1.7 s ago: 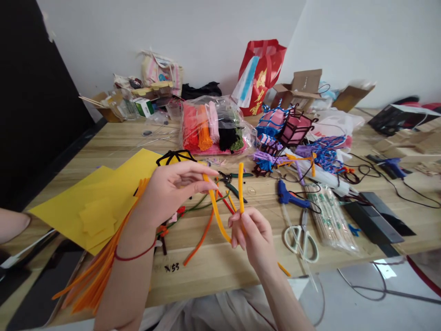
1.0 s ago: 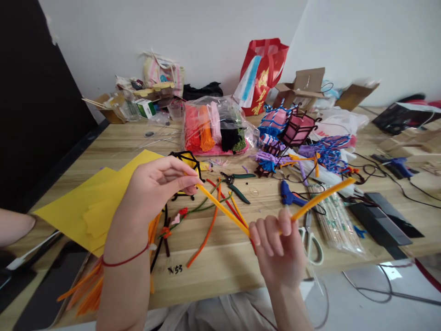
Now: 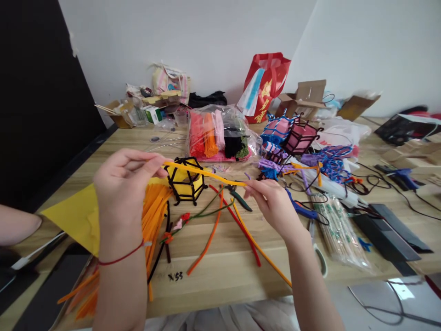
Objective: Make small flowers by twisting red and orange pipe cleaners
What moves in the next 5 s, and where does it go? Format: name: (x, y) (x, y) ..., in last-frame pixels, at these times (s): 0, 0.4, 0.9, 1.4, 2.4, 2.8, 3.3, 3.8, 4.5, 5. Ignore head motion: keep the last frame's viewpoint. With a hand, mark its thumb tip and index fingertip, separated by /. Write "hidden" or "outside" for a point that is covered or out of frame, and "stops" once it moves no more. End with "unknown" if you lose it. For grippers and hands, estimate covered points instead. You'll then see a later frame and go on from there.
yellow-orange pipe cleaner: (210, 175) (214, 176) (221, 191) (223, 187) (210, 174) (211, 171) (212, 171) (213, 173) (217, 172) (220, 180)
left hand: (164, 160)/(155, 158) (190, 157)/(186, 165) (226, 187)/(226, 210) (232, 201)/(238, 204) (223, 184)/(229, 184) (220, 178)/(230, 167) (220, 177)/(225, 161) (216, 177)/(221, 166) (215, 174)/(227, 168) (217, 184)/(224, 191)
right hand: (245, 187)/(238, 189) (224, 178)/(218, 180) (233, 182)/(222, 191) (231, 180)/(223, 183) (218, 180)/(209, 178) (220, 183)/(208, 179) (223, 184)/(214, 179) (227, 180)/(218, 180) (233, 180)/(224, 180) (232, 175)/(227, 179)

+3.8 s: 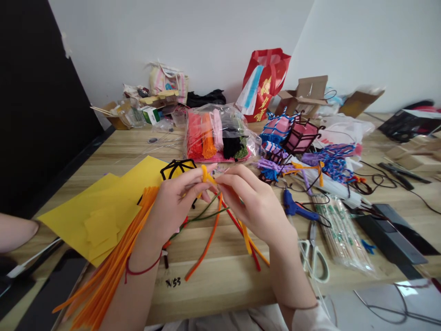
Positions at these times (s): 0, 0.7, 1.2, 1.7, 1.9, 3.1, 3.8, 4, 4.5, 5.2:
yellow-orange pipe cleaner: (209, 178) (212, 178) (216, 186) (217, 193) (216, 196) (197, 177) (200, 177) (202, 179) (204, 182) (206, 185)
left hand: (212, 183)/(217, 170) (209, 181)/(223, 172) (213, 189)/(220, 196) (217, 203)/(231, 209) (217, 205)/(232, 212) (203, 179)/(211, 177) (208, 188)/(212, 174) (209, 189)/(215, 182) (209, 190)/(216, 187) (214, 197)/(216, 196)
right hand: (222, 187)/(213, 186) (228, 186)/(219, 186) (228, 180)/(223, 184) (225, 185)/(217, 188) (221, 187)/(215, 192) (204, 200)/(200, 197) (215, 191)/(208, 188) (218, 192)/(212, 190) (220, 196)/(214, 199) (225, 194)/(218, 197)

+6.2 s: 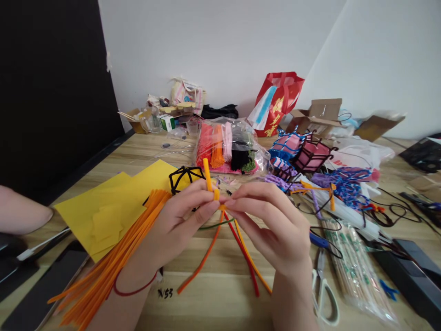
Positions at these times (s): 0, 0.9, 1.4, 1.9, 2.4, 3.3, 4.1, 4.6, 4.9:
yellow-orange pipe cleaner: (216, 195) (218, 204) (219, 203) (214, 192) (218, 191) (215, 196) (218, 190) (215, 199) (222, 212)
left hand: (222, 202)/(227, 213) (225, 215)/(227, 221) (225, 214)/(224, 221) (215, 199)/(231, 193) (220, 195)/(222, 205) (212, 202)/(225, 191) (213, 197)/(229, 189) (203, 198)/(230, 203) (210, 209)/(231, 235)
right hand: (233, 211)/(223, 210) (230, 212)/(219, 205) (230, 209)/(219, 202) (230, 209)/(226, 213) (236, 211)/(239, 223) (233, 212)/(230, 223) (230, 209)/(232, 215) (221, 203)/(222, 208) (227, 210)/(227, 212)

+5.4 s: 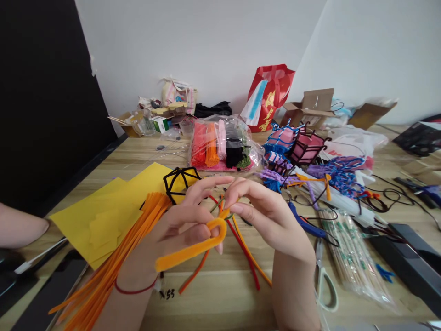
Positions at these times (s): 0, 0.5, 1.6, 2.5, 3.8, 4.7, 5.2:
yellow-orange pipe cleaner: (221, 224) (221, 221) (210, 204) (213, 218) (213, 204) (211, 193) (210, 192)
left hand: (210, 231)/(222, 252) (219, 232)/(219, 249) (196, 209)/(220, 213) (206, 219)/(224, 230) (210, 208)/(208, 209) (209, 202)/(211, 208) (204, 204)/(214, 208)
right hand: (228, 207)/(228, 212) (230, 207)/(227, 215) (208, 210)/(221, 217) (223, 205)/(216, 212) (214, 208)/(213, 208) (211, 210)/(219, 206) (213, 209)/(222, 202)

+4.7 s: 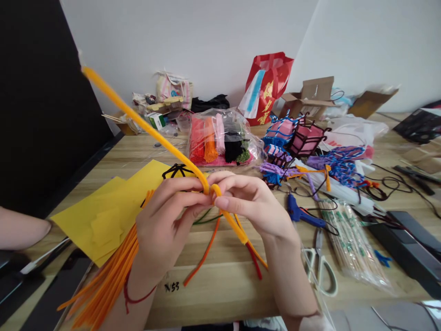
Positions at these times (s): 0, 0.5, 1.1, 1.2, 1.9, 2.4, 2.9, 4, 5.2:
yellow-orange pipe cleaner: (209, 188) (208, 187) (206, 190) (207, 190) (212, 193) (214, 195) (209, 186) (207, 184) (206, 196)
left hand: (207, 196)/(210, 202) (202, 199)/(212, 203) (204, 196)/(201, 203) (204, 196)/(201, 203) (198, 202)/(209, 203) (200, 204)/(210, 200) (199, 199)/(204, 195) (193, 193)/(200, 189) (191, 196)/(199, 197)
right hand: (210, 205)/(218, 200) (212, 203)/(220, 196) (211, 201)/(207, 195) (206, 205)/(209, 196) (207, 201)/(210, 196) (216, 190)/(215, 201) (200, 202)/(202, 190) (209, 184)/(207, 203) (194, 209)/(203, 215)

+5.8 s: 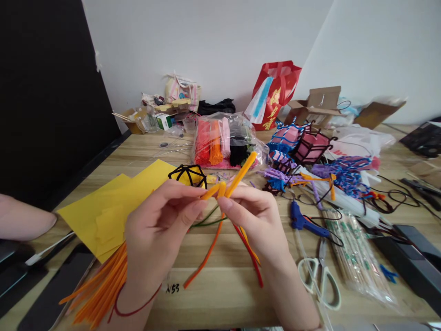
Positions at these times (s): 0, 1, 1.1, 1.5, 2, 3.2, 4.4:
yellow-orange pipe cleaner: (221, 189) (216, 202) (215, 201) (215, 206) (217, 206) (220, 212) (217, 202)
left hand: (203, 199)/(206, 195) (211, 211)/(202, 211) (213, 212)/(194, 202) (208, 209)/(209, 192) (202, 210)/(210, 205) (211, 214)/(220, 213) (211, 209)/(224, 193)
right hand: (214, 202)/(214, 199) (223, 208)/(220, 219) (223, 207)/(216, 217) (221, 213)/(214, 225) (214, 216)/(216, 224) (210, 230)/(216, 233) (222, 191)/(232, 230)

